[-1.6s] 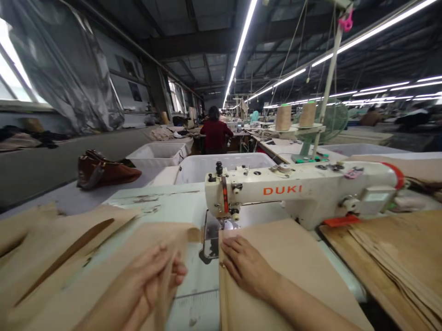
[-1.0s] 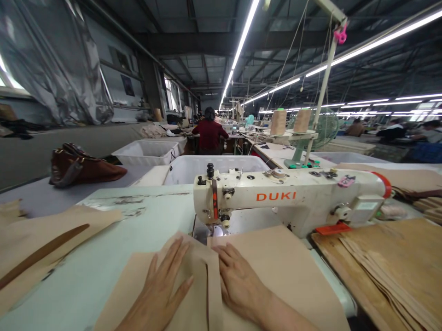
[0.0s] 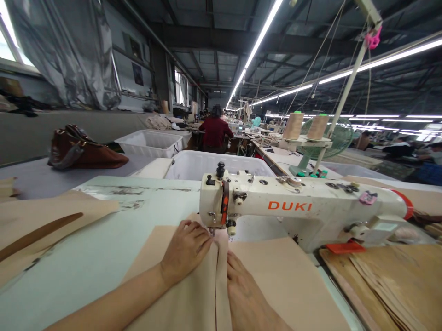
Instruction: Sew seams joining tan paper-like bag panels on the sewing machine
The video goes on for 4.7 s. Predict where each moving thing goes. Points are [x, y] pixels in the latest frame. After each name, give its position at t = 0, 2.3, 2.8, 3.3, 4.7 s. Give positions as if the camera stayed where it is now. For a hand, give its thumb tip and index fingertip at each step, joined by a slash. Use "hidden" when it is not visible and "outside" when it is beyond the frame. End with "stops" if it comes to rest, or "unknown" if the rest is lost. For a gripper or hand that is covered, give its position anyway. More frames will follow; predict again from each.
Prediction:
tan panel with slit opening: [176, 287] hidden hidden [152, 274] [165, 262]
tan panel with zipper: [280, 290] hidden hidden [261, 269] [272, 270]

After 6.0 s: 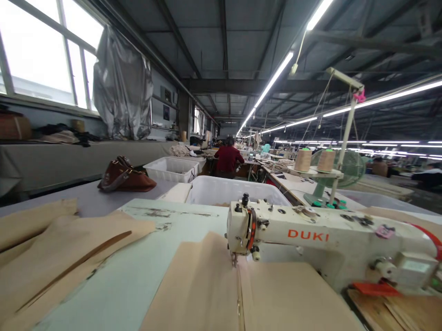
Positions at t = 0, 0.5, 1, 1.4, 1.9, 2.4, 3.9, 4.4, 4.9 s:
tan panel with slit opening: [195, 310] outside outside outside outside outside [197, 296] [200, 281] [196, 288]
tan panel with zipper: [304, 325] outside outside outside outside outside [300, 302] [295, 293] [300, 301]

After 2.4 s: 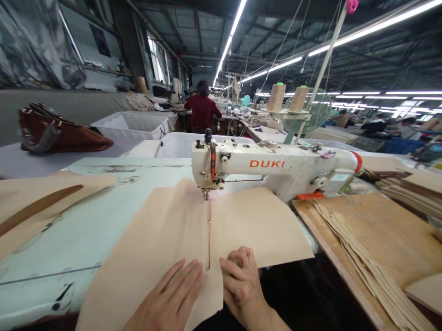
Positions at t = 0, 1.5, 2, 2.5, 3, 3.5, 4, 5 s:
tan panel with slit opening: [159, 257] [171, 222] [173, 212] [170, 217] [166, 217] [169, 203] [172, 195] [175, 189]
tan panel with zipper: [259, 228] [257, 211] [253, 207] [257, 211] [255, 209] [250, 198] [249, 191] [247, 188]
right hand: [220, 277]/[221, 288] [211, 227]/[204, 218] [214, 215]/[203, 207] [213, 202]/[212, 201] [214, 204]/[212, 203] [221, 205]/[209, 202] [218, 203]/[210, 203] [222, 204]/[214, 202]

